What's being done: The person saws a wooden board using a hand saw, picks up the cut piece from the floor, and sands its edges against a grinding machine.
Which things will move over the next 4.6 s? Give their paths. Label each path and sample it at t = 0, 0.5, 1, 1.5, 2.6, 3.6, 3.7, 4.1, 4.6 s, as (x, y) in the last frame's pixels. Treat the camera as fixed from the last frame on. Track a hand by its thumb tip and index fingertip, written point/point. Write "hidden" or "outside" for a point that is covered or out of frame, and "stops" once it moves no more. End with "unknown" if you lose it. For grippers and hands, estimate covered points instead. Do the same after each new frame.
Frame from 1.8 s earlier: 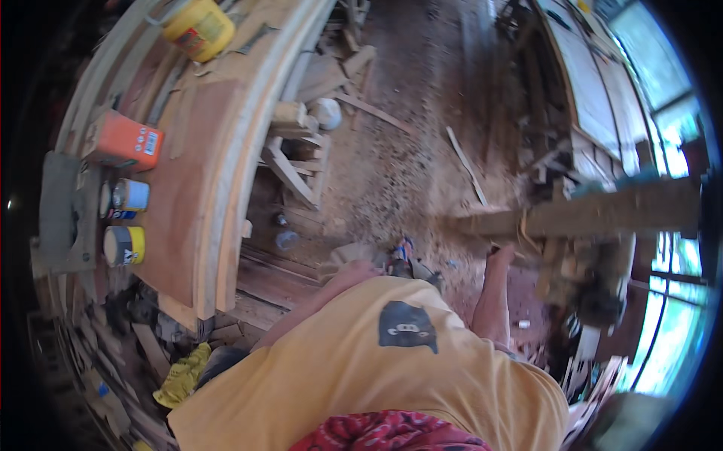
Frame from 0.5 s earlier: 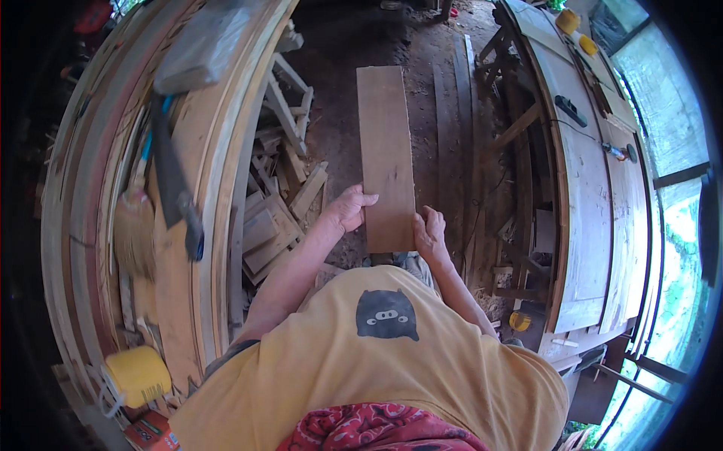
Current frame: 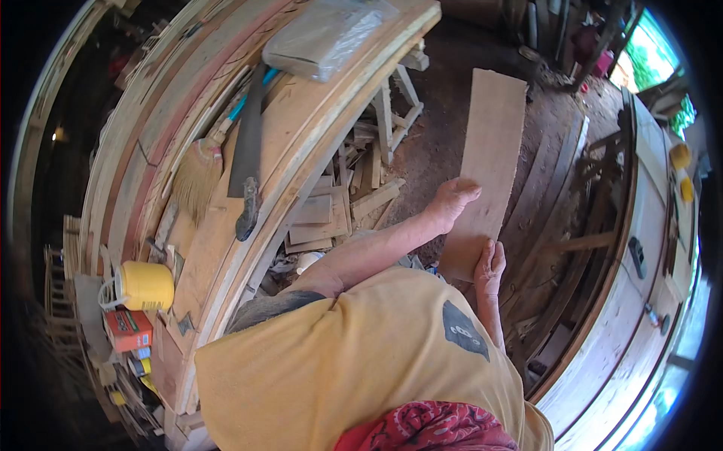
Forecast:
long plywood board: (486, 171) (236, 131) (191, 177) (236, 119) (521, 308) (517, 443) (516, 446) outside outside
hand saw: (247, 152) (247, 152) (255, 135) (332, 158) (450, 393) outside outside outside outside
left hand: (479, 188)/(480, 186) (243, 183)/(240, 169) (196, 223)/(197, 210) (222, 176)/(221, 165) (540, 297)/(539, 294) (526, 448)/(529, 445) (518, 445)/(529, 447) (522, 445)/(531, 449) (525, 449)/outside
right hand: (487, 238)/(481, 243) (337, 196)/(339, 209) (269, 212)/(278, 212) (397, 215)/(386, 199) (411, 364)/(407, 372) (418, 442)/(409, 444) (430, 442)/(423, 440) outside outside

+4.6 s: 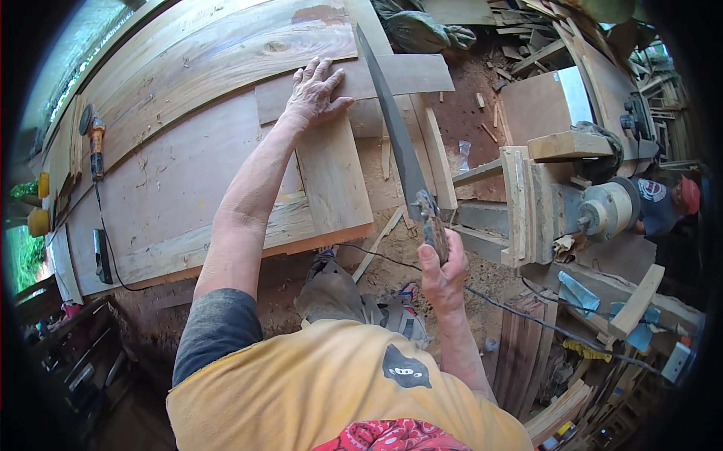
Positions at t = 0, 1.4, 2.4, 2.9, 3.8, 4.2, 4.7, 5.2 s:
long plywood board: (356, 80) (357, 76) (347, 82) (347, 83) (342, 84) stops
hand saw: (407, 158) (409, 156) (405, 161) (403, 156) (394, 146) (386, 115) (380, 106) (374, 75)
left hand: (348, 97)/(340, 68) (353, 91)/(348, 80) (343, 95)/(339, 74) (359, 99)/(357, 72) (349, 95)/(343, 74) stops
right hand: (422, 244)/(432, 233) (432, 242)/(453, 215) (426, 241)/(448, 215) (428, 238)/(448, 212) (412, 214)/(427, 193) (399, 168)/(411, 160) (388, 152)/(401, 150) (378, 110)/(391, 108)

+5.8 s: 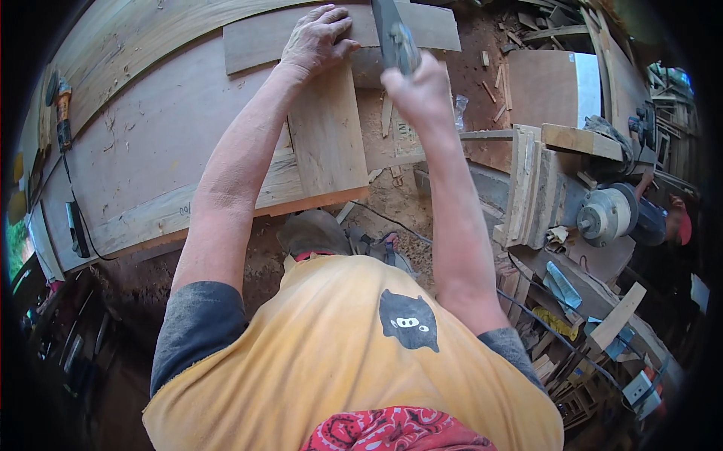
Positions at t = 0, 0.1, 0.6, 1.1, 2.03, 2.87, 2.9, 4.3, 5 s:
hand saw: (391, 28) (394, 56) (402, 36) (412, 94) (399, 39) (405, 47) (405, 57) (403, 65) (409, 43)
left hand: (356, 44)/(351, 23) (355, 44)/(351, 22) (335, 33)/(340, 13) (345, 38)/(343, 15) (354, 44)/(351, 20) (354, 43)/(350, 20) (354, 44)/(350, 21) (352, 45)/(348, 20) (351, 37)/(348, 13)
right hand: (394, 73)/(407, 69) (396, 104)/(409, 101) (368, 86)/(388, 80) (401, 165)/(417, 146) (389, 75)/(404, 76) (395, 89)/(408, 86) (397, 102)/(409, 97) (403, 120)/(410, 120) (392, 80)/(402, 75)

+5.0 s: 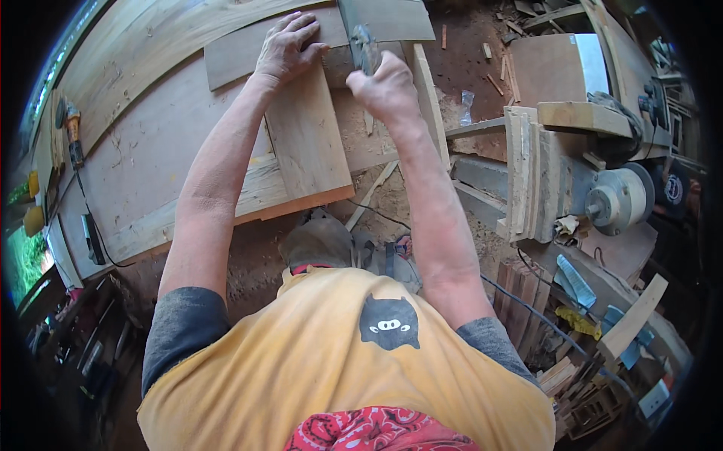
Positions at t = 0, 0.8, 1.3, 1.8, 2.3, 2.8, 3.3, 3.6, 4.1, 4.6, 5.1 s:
long plywood board: (320, 32) (269, 44) (275, 40) (282, 35) (282, 39) (271, 41) stops
hand saw: (358, 34) (348, 24) outside outside outside stops
small plywood square with dried putty: (338, 70) (338, 70) (338, 70) (338, 70) (338, 70) (340, 63) (405, 119) (426, 152) (435, 180) (415, 179) (392, 106)
right hand: (360, 75)/(374, 70) (347, 74)/(363, 71) (386, 70)/(397, 55) outside (331, 85)/(360, 79) (336, 73)/(353, 31) (428, 133)/(427, 122) (441, 184)/(436, 171) (414, 205)/(421, 185) (415, 202)/(410, 192) (393, 125)/(389, 124)

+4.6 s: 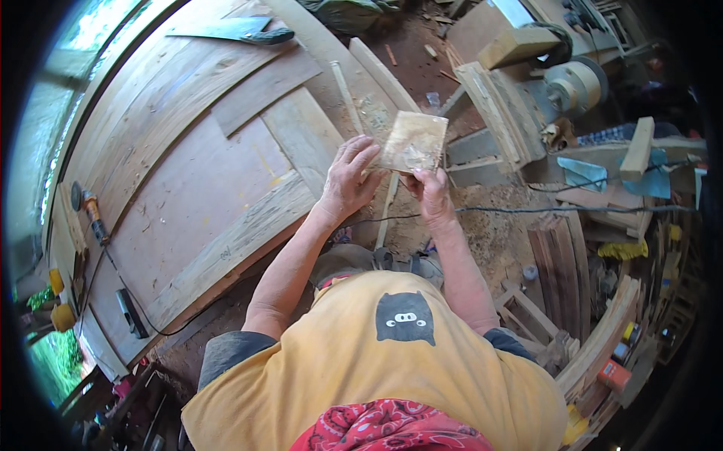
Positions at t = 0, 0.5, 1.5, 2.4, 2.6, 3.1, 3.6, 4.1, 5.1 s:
long plywood board: (265, 89) (266, 90) (344, 107) (385, 173) (387, 129) (374, 119) (364, 129) (362, 127) (377, 176)
short plywood offcut: (353, 125) (353, 125) (353, 125) (353, 125) (353, 125) (353, 125) (353, 125) (341, 134) (357, 162)
small plywood square with dried putty: (411, 142) (372, 107) hidden (364, 115) stops
left hand: (380, 168)/(378, 146) (300, 85)/(287, 67) (297, 62)/(300, 62) (318, 98)/(317, 84) (333, 106)/(329, 89) (339, 110)/(315, 100) (339, 114)/(312, 106) (339, 117)/(311, 108) (335, 124)/(305, 116)
right hand: (420, 165)/(413, 161) (379, 120)/(375, 123) (400, 135)/(375, 145) (390, 169)/(395, 171) (389, 144)/(394, 144) (377, 122)/(381, 122) (369, 139)/(373, 136) (368, 138)/(372, 136) (392, 178)/(392, 175)

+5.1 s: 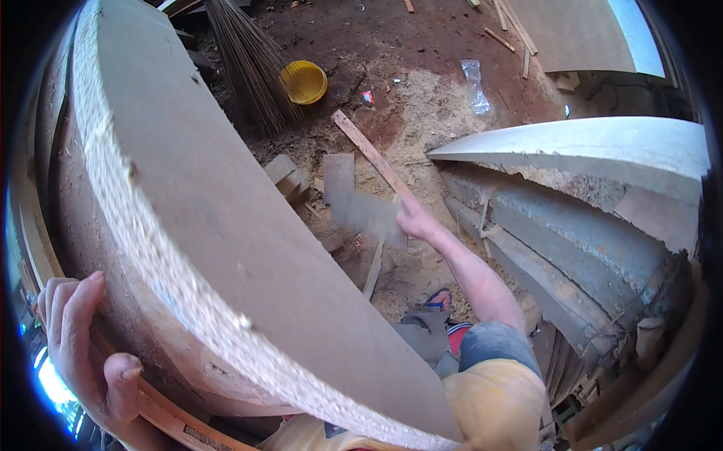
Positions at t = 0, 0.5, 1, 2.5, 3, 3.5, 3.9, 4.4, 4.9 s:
long plywood board: (368, 214) (414, 261) (459, 309) (328, 325) (371, 256) (384, 242) (518, 375) hidden hidden
short plywood offcut: (338, 177) hidden hidden hidden hidden hidden (401, 335) outside hidden
left hand: (132, 357)/(91, 281) (127, 359)/(82, 287) (168, 396)/(135, 351) (288, 234)/(286, 227) (314, 194)/(309, 185) (322, 192)/(325, 183) (370, 316)/(382, 305) outside outside
right hand: (396, 210)/(397, 200) (371, 171)/(373, 157) (400, 233)/(401, 222) (343, 302)/(349, 299) (383, 263)/(385, 261) (403, 260)/(402, 259) (515, 327)/(508, 332) (549, 386)/(533, 355) outside

